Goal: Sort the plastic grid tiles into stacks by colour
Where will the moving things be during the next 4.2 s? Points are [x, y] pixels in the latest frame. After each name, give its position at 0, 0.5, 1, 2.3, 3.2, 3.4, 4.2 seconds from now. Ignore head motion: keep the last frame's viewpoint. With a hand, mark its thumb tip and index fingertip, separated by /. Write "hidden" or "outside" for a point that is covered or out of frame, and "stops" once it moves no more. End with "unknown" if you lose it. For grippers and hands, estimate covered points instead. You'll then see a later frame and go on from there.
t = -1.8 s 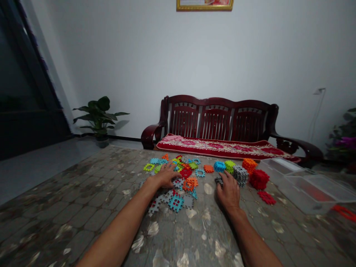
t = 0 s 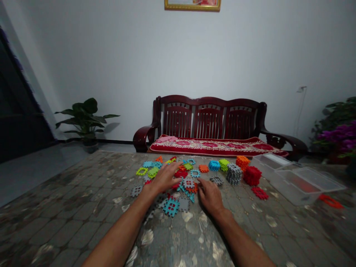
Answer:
grey plastic grid tile: [190, 182] [187, 182] [188, 180] [184, 185] [225, 164] [237, 162] [234, 166]
left hand: [180, 180]/[183, 163] [136, 178]/[135, 173] [137, 179]/[139, 176] stops
right hand: [201, 188]/[196, 179] [191, 189]/[190, 174] [190, 189]/[191, 174] [187, 191]/[188, 175] [219, 167]/[223, 158] [237, 163]/[243, 156] [243, 177]/[225, 156]

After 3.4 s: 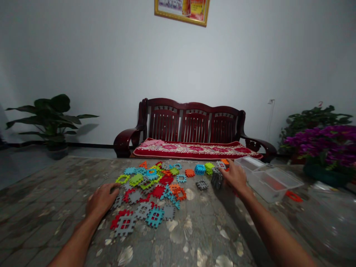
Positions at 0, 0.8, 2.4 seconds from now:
grey plastic grid tile: [220, 165] [218, 170] [216, 172]
right hand: [221, 167]/[226, 160] [226, 180]/[210, 161] [214, 175]/[210, 164]

